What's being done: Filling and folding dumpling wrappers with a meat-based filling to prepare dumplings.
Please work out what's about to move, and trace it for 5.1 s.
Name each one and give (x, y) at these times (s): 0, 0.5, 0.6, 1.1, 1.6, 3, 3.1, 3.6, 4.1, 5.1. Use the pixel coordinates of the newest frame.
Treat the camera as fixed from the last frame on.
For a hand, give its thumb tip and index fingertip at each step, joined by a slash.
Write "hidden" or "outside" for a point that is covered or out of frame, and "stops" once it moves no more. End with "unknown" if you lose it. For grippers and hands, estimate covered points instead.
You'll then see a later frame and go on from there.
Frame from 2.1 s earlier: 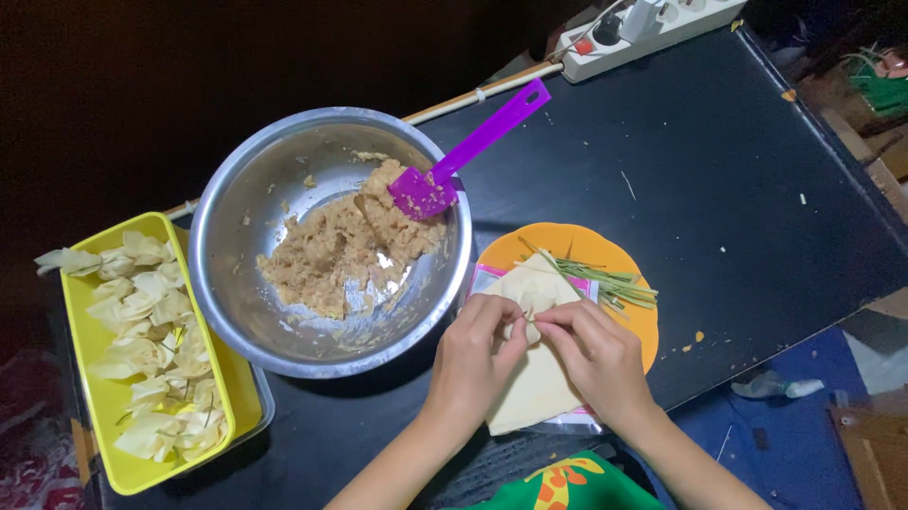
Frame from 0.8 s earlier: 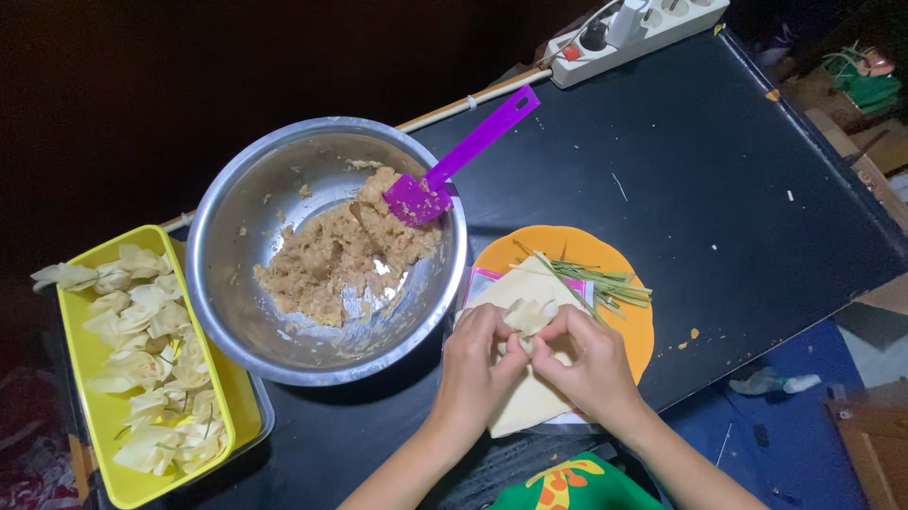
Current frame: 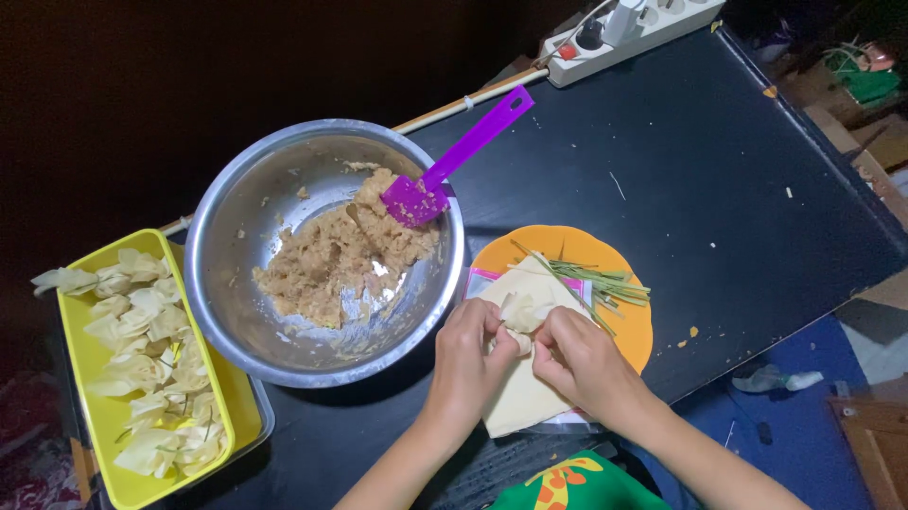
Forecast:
pouch-shaped dumpling: (521, 323) (521, 328) (519, 327) (522, 337) (511, 361) stops
thin green stalk tie: (516, 330) (516, 324) (517, 325) (524, 329) (508, 345) (498, 338) (497, 338) (501, 352) (500, 346) (489, 334)
left hand: (505, 333)/(492, 325) (512, 332)/(495, 328) (512, 332)/(495, 328) (517, 338)/(505, 332) (502, 371)/(497, 357) (505, 349)/(486, 325) (503, 349)/(486, 323) (498, 348)/(483, 313) (502, 351)/(484, 319) (497, 347)/(474, 319)
right hand: (536, 350)/(553, 342) (530, 353)/(537, 337) (529, 349)/(533, 339) (538, 313)/(540, 318) (520, 333)/(522, 340) (519, 350)/(510, 336) (516, 352)/(509, 336) (517, 356)/(511, 347) (516, 358)/(513, 344) (521, 374)/(509, 345)

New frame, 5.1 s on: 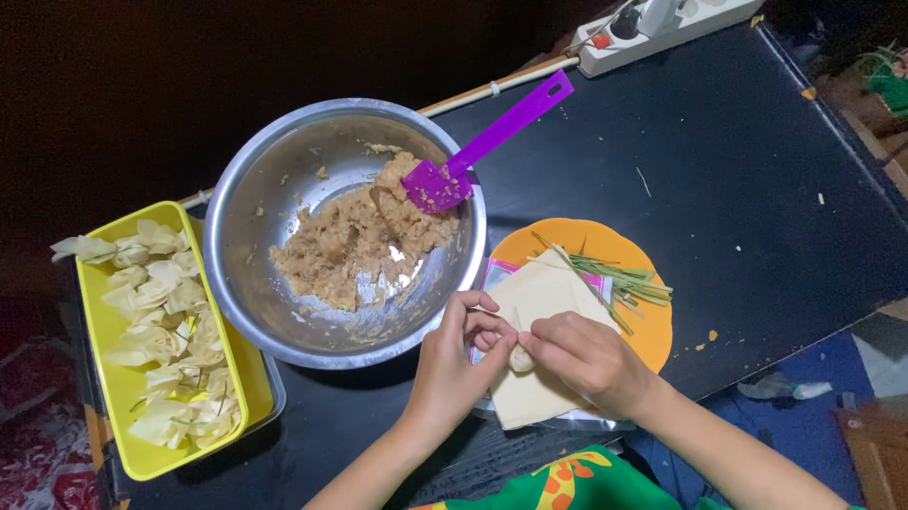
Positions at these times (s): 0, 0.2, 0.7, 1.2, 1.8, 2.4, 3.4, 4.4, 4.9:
pouch-shaped dumpling: (519, 354) (519, 353) (518, 354) (527, 340) (528, 340) (531, 339) (355, 190) (298, 199) (265, 220)
thin green stalk tie: (505, 324) (505, 323) (512, 334) (527, 338) (525, 342) hidden hidden hidden hidden
left hand: (512, 338)/(490, 309) (509, 336)/(489, 308) (512, 334)/(491, 308) (511, 373)/(496, 349) (505, 376)/(485, 345) (515, 350)/(505, 328) (316, 227)/(343, 155) (251, 191)/(321, 184) (213, 199)/(300, 208)
right hand: (536, 366)/(525, 336) (535, 363)/(525, 333) (530, 366)/(523, 341) (549, 337)/(563, 336) (551, 335)/(564, 330) (533, 325)/(533, 309) (328, 200)/(332, 178) (289, 245)/(187, 187) (243, 310)/(80, 197)

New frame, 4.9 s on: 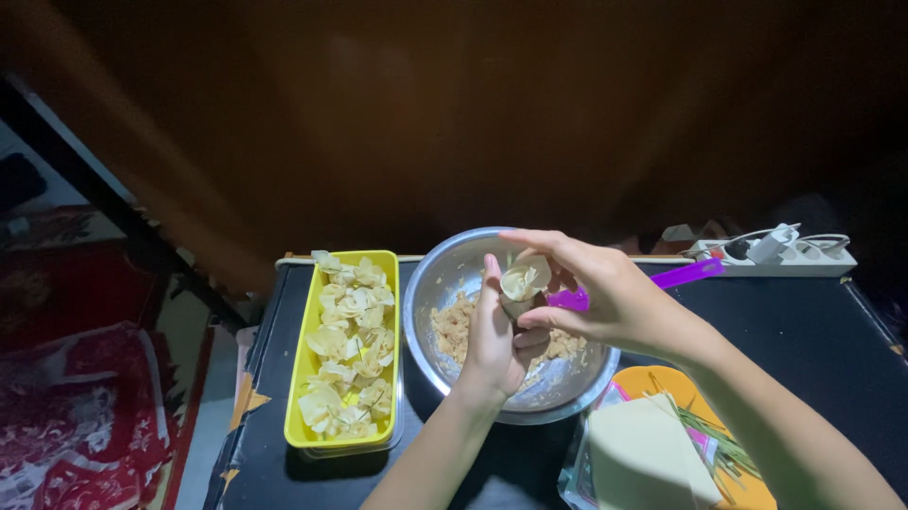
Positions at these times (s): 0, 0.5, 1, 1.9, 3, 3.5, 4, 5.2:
pouch-shaped dumpling: (524, 283) (514, 289) (459, 245) (360, 241) (354, 267) hidden hidden hidden
stack of dumpling wrappers: (648, 453) (648, 453) (648, 453) (648, 453) (648, 453) (648, 453) (660, 474) (670, 445)
left hand: (483, 259)/(537, 286) (460, 261)/(530, 281) (356, 236)/(414, 208) outside outside (220, 372)/(279, 344) outside/(673, 480) (702, 480)/(674, 435)
right hand: (523, 327)/(500, 234) (520, 306)/(491, 247) (446, 267)/(425, 210) (356, 245)/(345, 214) (318, 246)/(313, 213) (717, 384)/(702, 417) (735, 484)/(729, 460) (699, 503)/(700, 476)

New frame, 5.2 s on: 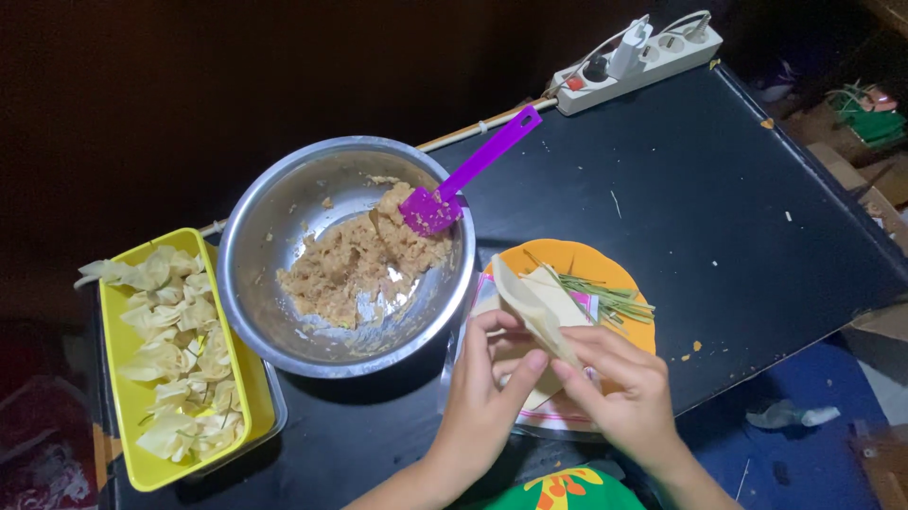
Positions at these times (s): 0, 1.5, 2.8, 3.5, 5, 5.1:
stack of dumpling wrappers: (533, 317) (589, 315) (538, 303) (541, 306) (543, 320) (548, 320)
left hand: (539, 356)/(518, 315) (564, 363)/(557, 344) (540, 358)/(539, 353) (551, 360)/(553, 340) (533, 335)/(537, 341) (531, 334)/(528, 352)
right hand: (557, 368)/(553, 342) (577, 346)/(596, 291) (561, 358)/(564, 341) (559, 327)/(572, 323) (567, 315)/(577, 324) (574, 310)/(587, 323)

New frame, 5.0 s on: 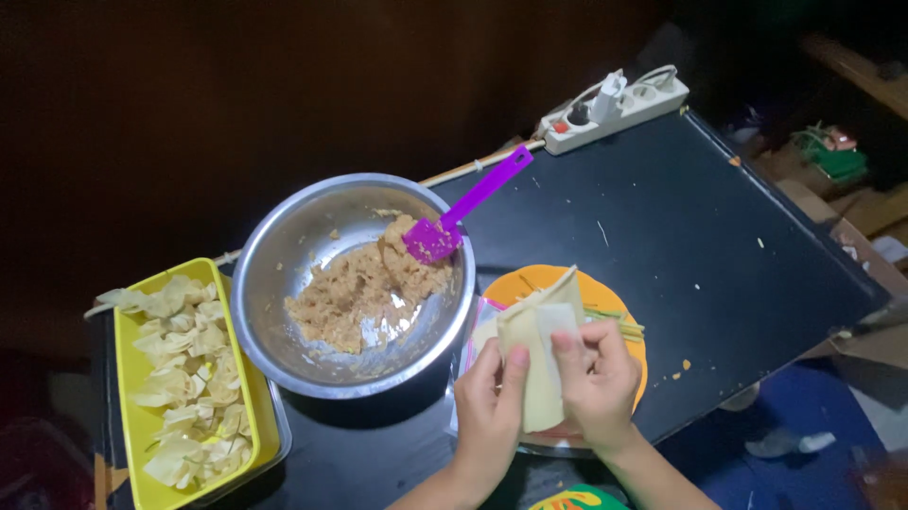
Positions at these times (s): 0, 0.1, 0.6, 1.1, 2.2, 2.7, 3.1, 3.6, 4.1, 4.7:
stack of dumpling wrappers: (536, 347) (541, 346) (524, 359) (507, 366) (516, 377) (490, 375) (449, 348) (518, 364) stops
single dumpling wrapper: (559, 329) (561, 327) (578, 333) (596, 326) (581, 356) (592, 367) (627, 327) (659, 321) (689, 311) (533, 364)
left hand: (527, 356)/(530, 363) (524, 356)/(522, 374) (508, 361)/(515, 353) (472, 377)/(482, 357) (480, 383)/(480, 373) (448, 354)/(460, 345) (417, 345)/(427, 347) (476, 356)/(491, 343) (479, 382)/(481, 371) (515, 364)/(557, 359)
right hand: (557, 338)/(567, 347) (563, 333)/(576, 346) (597, 302)/(610, 322) (630, 277)/(643, 295) (619, 328)/(559, 292) (595, 340)/(609, 351) (641, 318)/(648, 330) (689, 307)/(659, 286) (684, 281)/(687, 268) (537, 386)/(532, 355)

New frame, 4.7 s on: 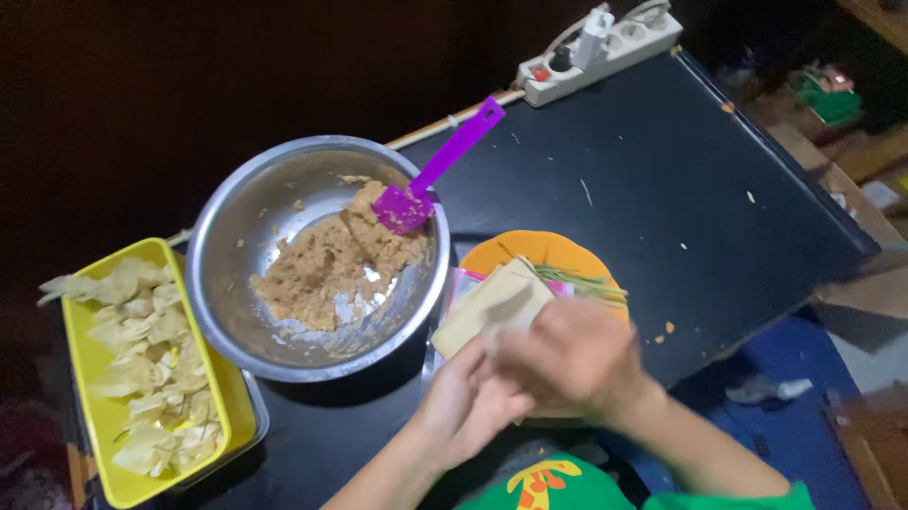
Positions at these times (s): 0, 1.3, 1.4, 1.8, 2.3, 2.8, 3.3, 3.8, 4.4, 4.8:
single dumpling wrapper: (508, 337) (174, 357) (138, 386) (126, 398) (143, 383) (145, 381) hidden hidden hidden hidden
small metal fork: hidden (300, 291) (309, 275) (313, 270) (327, 271) (325, 273) (339, 241) (352, 257) (351, 281) (345, 254)
left hand: (491, 335)/(536, 327) (104, 390)/(131, 319) (59, 420)/(84, 337) (52, 424)/(68, 349) (72, 410)/(99, 334) (76, 407)/(105, 335) unknown
right hand: (513, 359)/(507, 328) (318, 246)/(274, 221) (322, 234)/(282, 208) (339, 229)/(318, 214) (360, 260)/(335, 251) (369, 263)/(346, 258) (367, 230)/(360, 222) (384, 241)/(370, 237) (392, 261)/(371, 255) (372, 243)/(365, 236)

